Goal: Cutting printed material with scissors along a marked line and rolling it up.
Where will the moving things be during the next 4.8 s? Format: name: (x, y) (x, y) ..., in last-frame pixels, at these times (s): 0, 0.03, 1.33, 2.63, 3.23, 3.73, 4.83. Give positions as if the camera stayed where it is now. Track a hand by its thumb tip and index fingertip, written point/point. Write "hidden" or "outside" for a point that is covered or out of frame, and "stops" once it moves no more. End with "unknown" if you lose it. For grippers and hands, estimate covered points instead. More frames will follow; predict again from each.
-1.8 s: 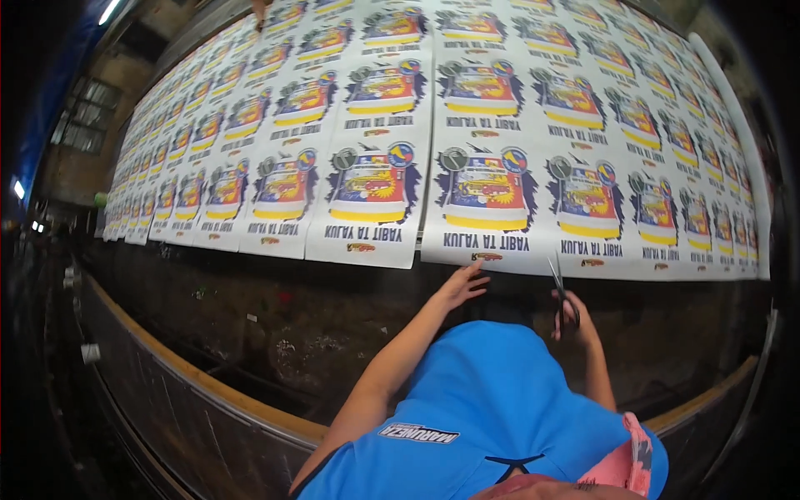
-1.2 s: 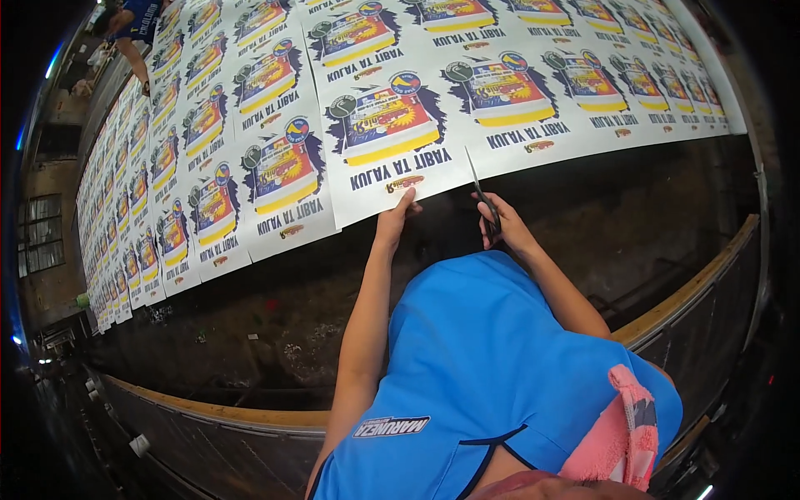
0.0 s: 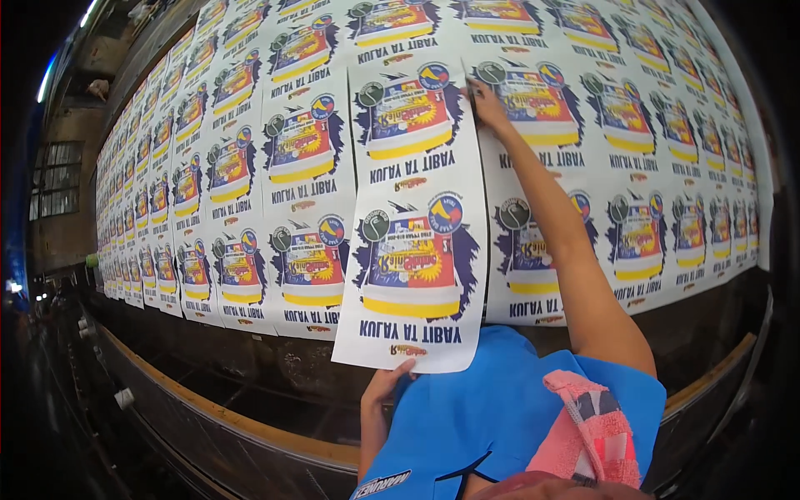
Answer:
black-handled scissors: (471, 90) (455, 88) (605, 294) (598, 234) (561, 98) (536, 30) (652, 334)
large printed sheet with rolled end: (406, 169) (393, 174) (471, 190) (521, 200) (505, 152) (493, 151) (576, 175)
left hand: (413, 363)/(413, 354) (412, 365)/(412, 356) (494, 330)/(494, 319) (512, 337)/(506, 332) (496, 347)/(480, 336) (497, 354)/(491, 351) (577, 304)/(575, 270)
right hand: (462, 90)/(469, 77) (454, 84)/(460, 75) (603, 303)/(601, 283) (596, 239)/(594, 219) (560, 95)/(555, 86) (530, 30)/(528, 24) (653, 339)/(647, 330)

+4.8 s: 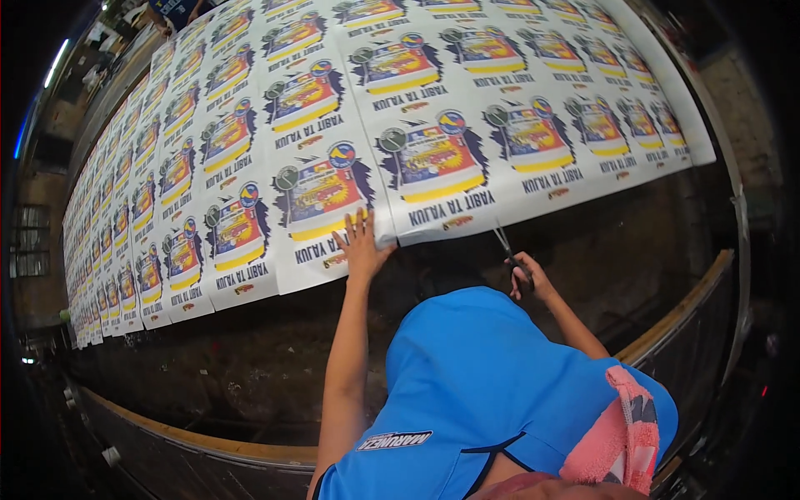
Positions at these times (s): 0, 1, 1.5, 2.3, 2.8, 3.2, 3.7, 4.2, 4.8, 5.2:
black-handled scissors: (514, 261) (522, 219) (489, 147) (460, 85) (440, 47) (429, 4) (438, 67) (502, 95) (616, 208) (620, 204)
large printed sheet with rolled end: (369, 131) (394, 127) (415, 120) (411, 83) (410, 75) (411, 63) (409, 81) (433, 90) (498, 96) (500, 95)
left hand: (394, 247)/(370, 211) (481, 220)/(492, 206) (480, 226)/(487, 212) (460, 225)/(459, 225) (455, 234)/(453, 242) (457, 238)/(457, 240) (471, 231)/(475, 232) (507, 243)/(508, 260) (538, 194)/(533, 194) (539, 198)/(535, 200)
right hand: (514, 266)/(507, 260) (517, 214)/(512, 208) (483, 142)/(481, 134) (455, 87)/(455, 81) (431, 46)/(432, 42) (402, 10)/(405, 11) (435, 69)/(433, 57) (503, 106)/(497, 88) (620, 210)/(605, 210) (624, 206)/(609, 212)

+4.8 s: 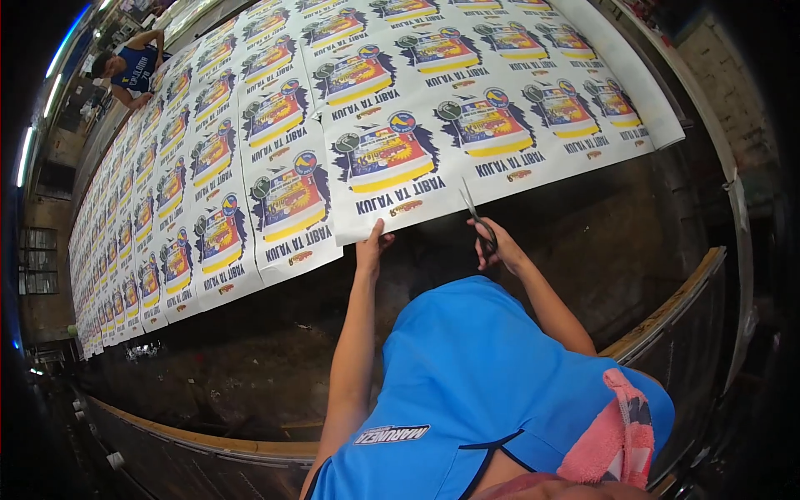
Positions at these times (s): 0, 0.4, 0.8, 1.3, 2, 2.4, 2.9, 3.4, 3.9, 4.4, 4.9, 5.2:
black-handled scissors: (480, 225) (485, 219) (477, 206) (426, 108) (378, 31) (374, 24) (476, 102) (556, 221) (576, 186) (573, 166) (568, 172) (534, 122)
large printed sheet with rolled end: (350, 125) (351, 123) (358, 140) (362, 118) (351, 97) (353, 106) (362, 98) (393, 104) (415, 98) (441, 103) (458, 97) (465, 87)
left hand: (380, 221)/(382, 221) (376, 226)/(378, 228) (375, 234)/(377, 240) (371, 240)/(376, 247) (371, 253)/(371, 257) (376, 262)/(383, 272) (406, 197)/(396, 192) (453, 210)/(439, 175) (530, 194)/(531, 155) (524, 180)/(533, 166) (519, 188)/(532, 167) (521, 181)/(530, 166)
right hand: (479, 227)/(470, 229) (483, 222)/(474, 230) (470, 204)/(467, 200) (418, 105)/(420, 99) (370, 27)/(374, 26) (370, 22)/(367, 20) (468, 102)/(465, 94) (557, 225)/(547, 224) (576, 184)/(566, 182) (571, 166)/(563, 160) (562, 169)/(556, 155) (533, 124)/(529, 111)

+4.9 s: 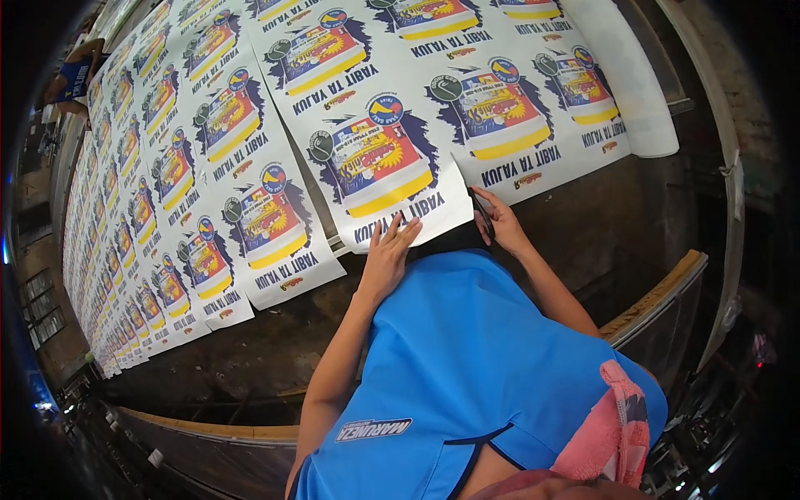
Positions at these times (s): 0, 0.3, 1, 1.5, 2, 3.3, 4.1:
black-handled scissors: (481, 214) (443, 140) (365, 21) outside (479, 41) (585, 186) (565, 144)
large printed sheet with rolled end: (325, 137) (333, 116) (312, 77) (307, 63) (328, 74) (416, 101) (462, 71)
left hand: (404, 249)/(420, 224) (400, 249)/(415, 227) (386, 245)/(396, 235) (391, 245)/(398, 237) (413, 229)/(363, 217) (539, 177)/(548, 158) (543, 195)/(553, 171)
right hand: (471, 213)/(470, 186) (439, 145)/(438, 121) (358, 18)/(359, 11) outside (475, 41)/(473, 34) (584, 189)/(576, 173) (562, 147)/(558, 124)

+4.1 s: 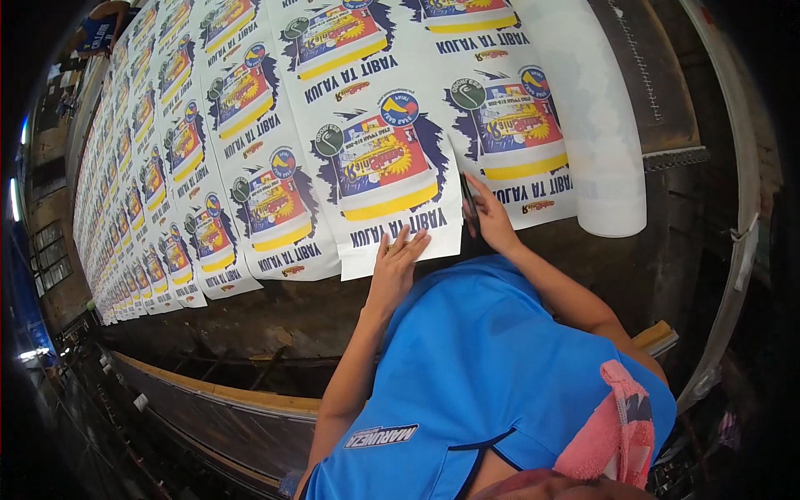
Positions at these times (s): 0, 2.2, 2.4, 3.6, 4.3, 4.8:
black-handled scissors: (469, 200) (474, 55) (500, 106) (510, 130) stops
large printed sheet with rolled end: (319, 137) (261, 111) (237, 99) stops
left hand: (413, 261)/(428, 237) (412, 263)/(406, 249) (408, 281)/(400, 264) outside outside outside
right hand: (462, 204)/(466, 174) (490, 63)/(487, 48) (513, 108)/(508, 88) (571, 64)/(599, 32) (562, 59)/(585, 22) (565, 60)/(588, 23)

